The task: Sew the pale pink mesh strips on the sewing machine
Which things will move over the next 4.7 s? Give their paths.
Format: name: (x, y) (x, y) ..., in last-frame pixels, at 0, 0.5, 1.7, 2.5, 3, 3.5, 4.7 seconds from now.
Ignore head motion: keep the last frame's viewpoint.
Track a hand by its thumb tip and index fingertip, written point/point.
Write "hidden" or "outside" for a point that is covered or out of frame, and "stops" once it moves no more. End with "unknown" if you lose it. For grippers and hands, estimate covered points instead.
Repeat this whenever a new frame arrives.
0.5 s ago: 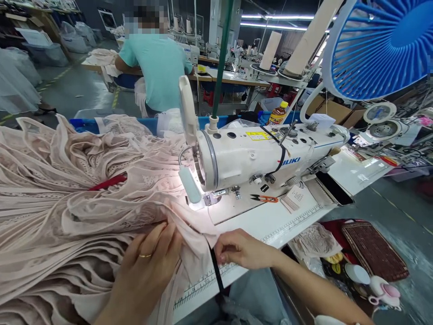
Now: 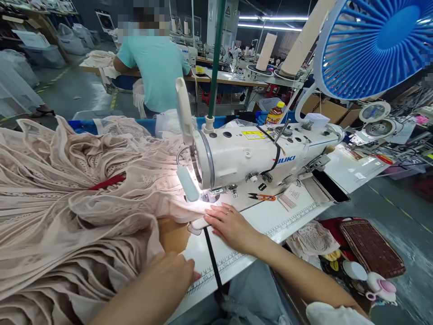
pale pink mesh strip: (183, 210) (174, 202) (185, 208) (183, 209) (181, 207) stops
small white care label: (294, 194) (287, 195) (221, 205) (213, 206) (210, 209) (212, 204) (213, 204)
left hand: (195, 264)/(187, 275) (193, 221)/(195, 216) (203, 223)/(210, 209) (203, 225)/(214, 211) (202, 217)/(208, 213) (208, 222)/(214, 209) (204, 216)/(213, 205)
right hand: (212, 230)/(203, 220) (281, 198)/(280, 196) (229, 207)/(225, 208) (216, 201)/(217, 207) (216, 210)/(209, 207) (223, 207)/(209, 202) (222, 203)/(209, 205)

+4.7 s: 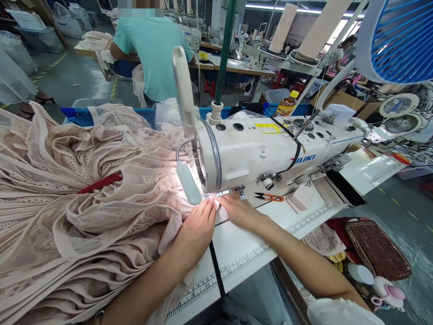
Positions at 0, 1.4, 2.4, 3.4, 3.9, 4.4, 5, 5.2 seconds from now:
pale pink mesh strip: (181, 205) (175, 198) (174, 199) (174, 196) (173, 193) (179, 192) (173, 193) (172, 193)
left hand: (207, 217)/(216, 204) (195, 212)/(206, 208) (200, 215)/(208, 215) (194, 213)/(209, 203) (202, 203)/(210, 196) unknown
right hand: (226, 203)/(212, 204) (228, 207)/(211, 204) (224, 210)/(213, 216) (227, 207)/(210, 206) (229, 206)/(208, 200) (228, 203)/(213, 196) (231, 204)/(217, 201) (232, 205)/(214, 198)

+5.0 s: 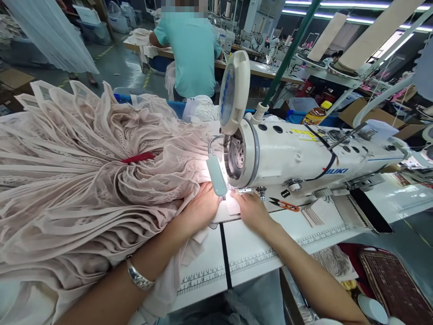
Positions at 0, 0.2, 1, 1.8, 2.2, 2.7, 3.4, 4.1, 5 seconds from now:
pale pink mesh strip: hidden hidden (195, 244) (195, 244) (195, 244) (198, 222) (199, 206) (198, 197) (202, 200)
small white care label: hidden hidden hidden hidden hidden (331, 214) (331, 214) (322, 210) (243, 210)
left hand: (219, 196)/(221, 199) (219, 195)/(223, 199) (220, 194)/(223, 197) (217, 196)/(221, 196) (219, 196)/(220, 196) (193, 226)/(206, 218) (208, 229)/(219, 218) (208, 222)/(220, 213) (214, 220)/(219, 228)
right hand: (245, 204)/(231, 199) (246, 205)/(229, 195) (240, 204)/(228, 196) (238, 202)/(229, 197) (241, 201)/(231, 198) (210, 238)/(204, 225) (279, 218)/(276, 214) (322, 205)/(320, 210) (248, 210)/(247, 216)

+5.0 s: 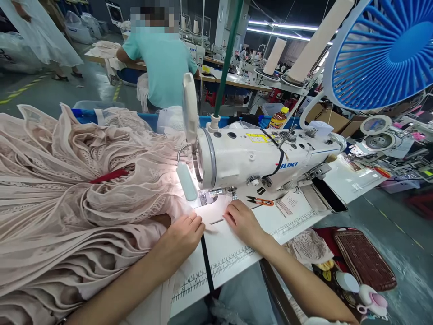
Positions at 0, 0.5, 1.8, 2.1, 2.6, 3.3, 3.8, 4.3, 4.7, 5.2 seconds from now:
small white care label: (218, 212) (216, 212) (207, 207) (207, 204) (207, 206) (203, 205) (209, 204) stops
left hand: (191, 227)/(198, 234) (187, 221)/(194, 230) (193, 219)/(206, 208) (192, 216)/(206, 206) (196, 225)/(208, 211) (200, 220)/(206, 217) (203, 220)/(210, 208) (203, 217)/(210, 206) (201, 216)/(210, 205) (199, 215)/(209, 204)
right hand: (226, 211)/(226, 218) (225, 213)/(225, 218) (213, 203)/(212, 206) (212, 201)/(214, 209) (211, 201)/(216, 210) (214, 209)/(204, 204) (222, 207)/(205, 202) (221, 206)/(205, 202) stops

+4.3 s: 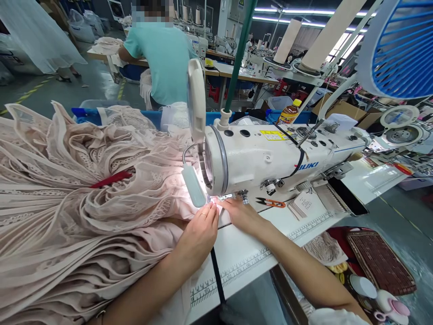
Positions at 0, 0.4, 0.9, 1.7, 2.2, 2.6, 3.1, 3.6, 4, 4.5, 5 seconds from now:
pale pink mesh strip: (185, 209) (185, 209) (183, 208) (176, 199) (176, 199) (177, 201) (178, 200) (177, 199) (176, 197) (176, 197) (177, 192)
left hand: (211, 221)/(218, 208) (209, 220)/(217, 207) (207, 219)/(217, 206) (199, 213)/(208, 211) (198, 213)/(209, 207) (205, 217)/(209, 221) (204, 219)/(210, 221) (197, 219)/(211, 215) (198, 217)/(211, 212) (205, 208)/(209, 210) (205, 205)/(207, 200)
right hand: (229, 208)/(213, 203) (227, 208)/(213, 204) (226, 208)/(213, 204) (228, 210)/(212, 208) (230, 206)/(216, 205) (230, 208)/(217, 213) (227, 213)/(215, 217) (228, 214)/(215, 217) (228, 212)/(212, 213) (229, 210)/(211, 205) (228, 209)/(214, 205)

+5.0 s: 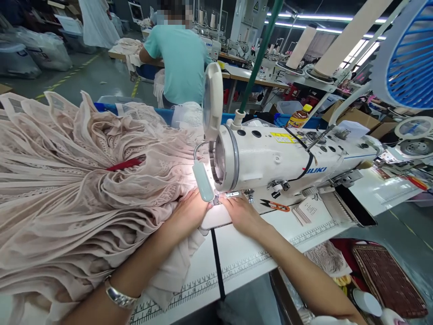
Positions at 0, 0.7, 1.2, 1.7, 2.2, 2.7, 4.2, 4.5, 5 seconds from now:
pale pink mesh strip: hidden (181, 259) (181, 259) (181, 259) (181, 259) (181, 259) (197, 227) (188, 224) (183, 237)
left hand: (210, 202)/(212, 197) (211, 200)/(214, 196) (211, 201)/(216, 195) (212, 200)/(214, 197) (212, 200)/(213, 197) (211, 200)/(214, 195) (176, 252)/(189, 238) outside (168, 287)/(161, 300)
right hand: (232, 208)/(219, 203) (234, 207)/(223, 207) (234, 208)/(220, 201) (235, 209)/(219, 201) (228, 206)/(220, 203) (223, 205)/(220, 203) (223, 222)/(218, 225) (217, 220)/(209, 218) (193, 260)/(193, 246)

